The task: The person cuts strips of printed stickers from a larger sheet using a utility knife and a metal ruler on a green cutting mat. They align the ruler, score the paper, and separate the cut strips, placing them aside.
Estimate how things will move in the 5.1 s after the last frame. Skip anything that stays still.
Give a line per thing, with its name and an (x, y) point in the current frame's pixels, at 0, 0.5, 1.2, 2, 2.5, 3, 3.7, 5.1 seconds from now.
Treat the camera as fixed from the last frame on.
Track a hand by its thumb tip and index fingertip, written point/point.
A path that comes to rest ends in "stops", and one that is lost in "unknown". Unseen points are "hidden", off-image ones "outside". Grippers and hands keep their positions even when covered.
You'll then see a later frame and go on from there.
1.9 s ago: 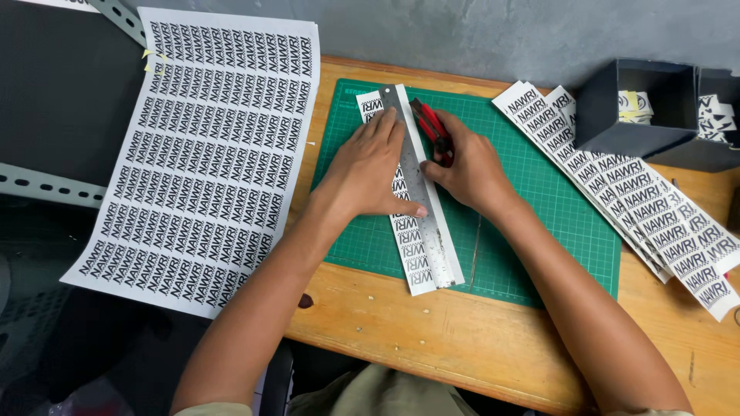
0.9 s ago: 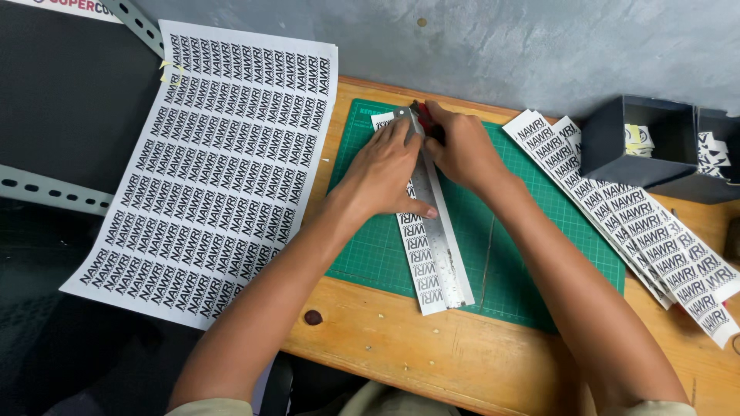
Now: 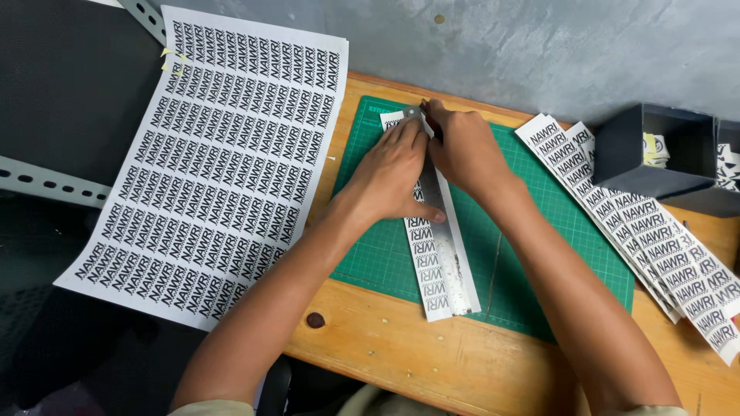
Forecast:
red utility knife: (431, 121) (432, 125) (433, 134) (440, 168) (441, 186) (446, 203) (450, 218) (465, 279)
left hand: (440, 224)/(425, 143) (441, 226)/(425, 143) (441, 224)/(424, 143) (440, 221)/(424, 149) (426, 212)/(426, 176) (440, 231)/(429, 172) (436, 242)/(433, 213) (451, 281)/(438, 238)
right hand: (432, 139)/(428, 105) (436, 143)/(428, 109) (444, 158)/(432, 121) (453, 199)/(441, 157) (440, 218)/(444, 176) (460, 242)/(451, 196) (454, 255)/(453, 211) (484, 336)/(470, 280)

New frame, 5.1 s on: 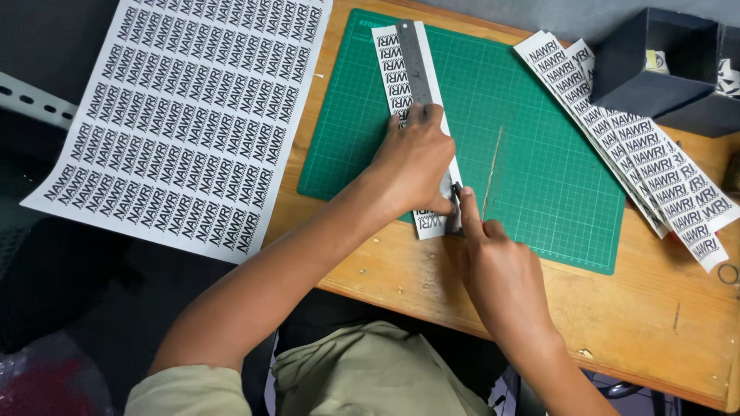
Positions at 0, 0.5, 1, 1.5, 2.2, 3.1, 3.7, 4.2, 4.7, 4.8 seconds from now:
red utility knife: (459, 196) (488, 266) (487, 269) (488, 272) (503, 117) (507, 121) stops
metal ruler: (430, 129) (428, 127) (427, 126) (426, 127) (431, 131) (422, 120) (430, 172) (446, 210) (448, 203) (448, 203)
printed NAWRI sticker strip: (409, 134) (407, 133) (406, 132) (407, 132) (412, 135) (415, 139) (415, 175) (428, 210) stops
thin white paper offcut: hidden hidden hidden hidden hidden hidden (451, 169) (457, 196) (463, 204) (466, 209)
left hand: (444, 203)/(432, 159) (444, 215)/(438, 159) (441, 214)/(438, 157) (445, 215)/(440, 150) (432, 154)/(428, 135) (423, 136)/(407, 80) (428, 140)/(417, 99) (437, 180)/(435, 127) (442, 171)/(438, 116) (442, 170)/(438, 114)
right hand: (477, 252)/(464, 195) (493, 299)/(478, 236) (488, 299)/(477, 242) (502, 312)/(481, 246) (500, 143)/(516, 106) (448, 199)/(466, 139) (466, 234)/(445, 218) (455, 180)/(457, 155) (471, 182)/(468, 155) (480, 168)/(480, 147)

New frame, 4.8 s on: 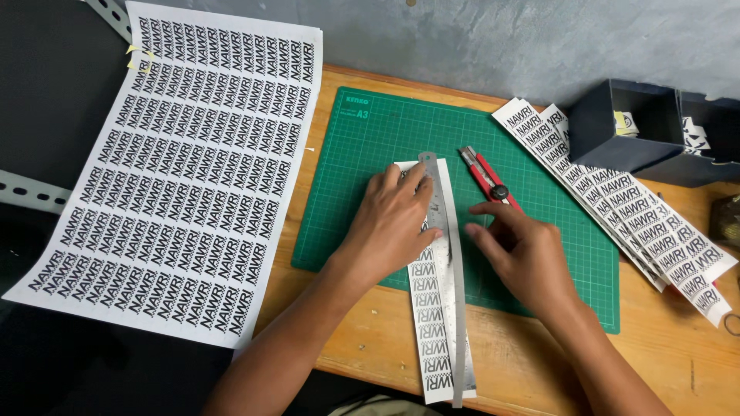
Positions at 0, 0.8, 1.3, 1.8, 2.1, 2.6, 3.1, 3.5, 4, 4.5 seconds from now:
red utility knife: (493, 186) (480, 188) (454, 186) (491, 188) (505, 174) (529, 181) stops
thin white paper offcut: (459, 277) (459, 277) (459, 277) (459, 277) (459, 277) (465, 277) (465, 273) (464, 273) (489, 249) (521, 210)
left hand: (436, 236)/(428, 183) (436, 245)/(426, 178) (438, 245)/(427, 179) (440, 242)/(426, 179) (428, 236)/(419, 180) (439, 219)/(439, 176) (442, 217)/(465, 160) (442, 214)/(468, 160) (492, 232)/(487, 198) (528, 290)/(552, 262)
right hand: (473, 233)/(472, 212) (478, 214)/(491, 164) (459, 213)/(455, 168) (486, 210)/(496, 164) (503, 197)/(521, 163) (453, 221)/(464, 199) (457, 221)/(467, 180) (460, 220)/(456, 197) (527, 167)/(524, 155) (578, 155)/(577, 130)

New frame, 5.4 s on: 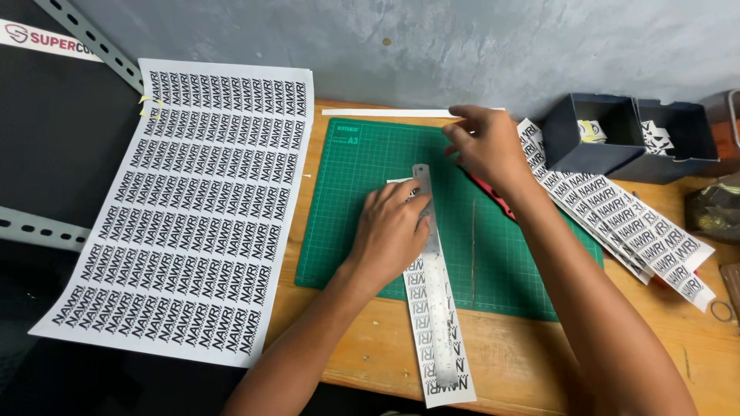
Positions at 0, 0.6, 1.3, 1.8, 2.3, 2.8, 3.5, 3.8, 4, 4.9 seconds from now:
red utility knife: (487, 187) (487, 187) (487, 187) (487, 187) (487, 187) (492, 183) (514, 180) (503, 182) (493, 187) (494, 188)
metal ruler: (434, 273) (453, 260) (495, 247) (499, 250) (502, 213) (463, 243) (460, 245) (458, 242) (445, 242) (444, 238)
printed NAWRI sticker strip: (424, 288) (429, 286) (429, 248) (412, 226) (393, 219) (371, 236) stops
left hand: (427, 221)/(431, 198) (420, 263)/(411, 199) (427, 249)/(408, 181) (429, 249)/(409, 191) (445, 250)/(434, 214) (434, 237)/(434, 203) (463, 263)/(457, 217) (468, 278)/(452, 218) (454, 279)/(441, 217) (456, 271)/(440, 214)
right hand: (447, 131)/(445, 110) (449, 240)/(468, 196) (501, 254)/(508, 196) (499, 256)/(507, 209) (510, 211)/(512, 210) (500, 212)/(498, 200) (512, 214)/(527, 186) (481, 218)/(505, 186) (470, 227)/(493, 191) (483, 216)/(491, 197)

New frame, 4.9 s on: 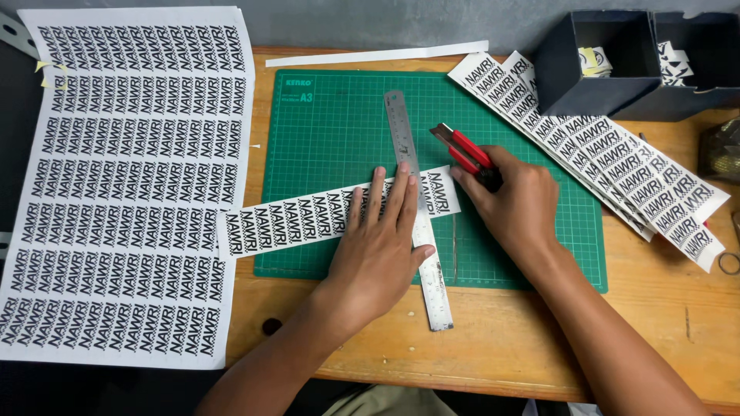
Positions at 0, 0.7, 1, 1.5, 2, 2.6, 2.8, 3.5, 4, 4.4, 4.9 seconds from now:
red utility knife: (468, 154) (460, 156) (466, 156) (467, 156) (467, 157) (464, 155) (464, 151) (467, 116) (482, 118) (476, 125) (468, 119)
metal ruler: (419, 209) (422, 203) (424, 200) stops
left hand: (433, 247)/(412, 182) (436, 241)/(420, 174) (439, 239)/(421, 172) (438, 240)/(421, 173) (436, 239)/(420, 172) (439, 242)/(421, 173) (438, 242)/(421, 179) (436, 250)/(420, 176) (442, 259)/(424, 176) stops
right hand: (463, 179)/(471, 156) (453, 184)/(466, 161) (454, 186)/(464, 163) (453, 186)/(464, 163) (453, 184)/(464, 163) (453, 184)/(465, 160) (454, 184)/(464, 160) (451, 183)/(461, 158) (453, 176)/(463, 164) (452, 187)/(460, 161) (449, 189)/(458, 162)

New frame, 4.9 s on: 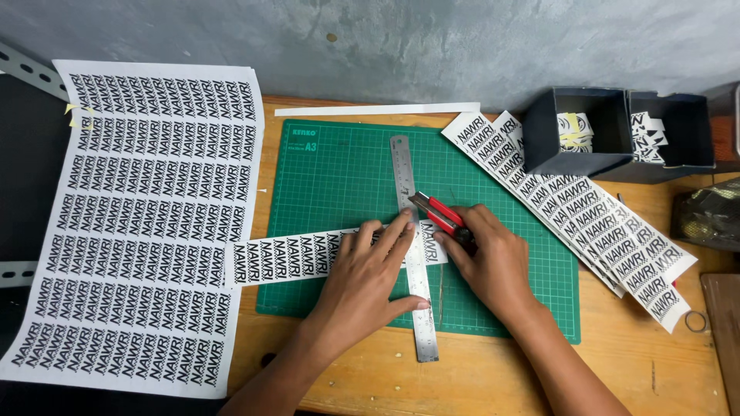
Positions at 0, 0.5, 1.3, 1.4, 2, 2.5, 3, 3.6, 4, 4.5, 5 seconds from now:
red utility knife: (444, 217) (445, 214) (447, 208) (447, 203) (449, 178) stops
metal ruler: (414, 247) (414, 248) (416, 248) (416, 247) (418, 223) stops
printed NAWRI sticker strip: (335, 252) (336, 252) (339, 252) (339, 250) (342, 223) stops
left hand: (425, 306)/(410, 229) (424, 302)/(412, 227) (430, 295)/(416, 230) (429, 293)/(416, 229) (429, 270)/(418, 205) stops
right hand: (438, 239)/(447, 214) (440, 237)/(448, 209) (438, 227)/(447, 207) (442, 224)/(447, 206) (445, 199)/(452, 177) stops

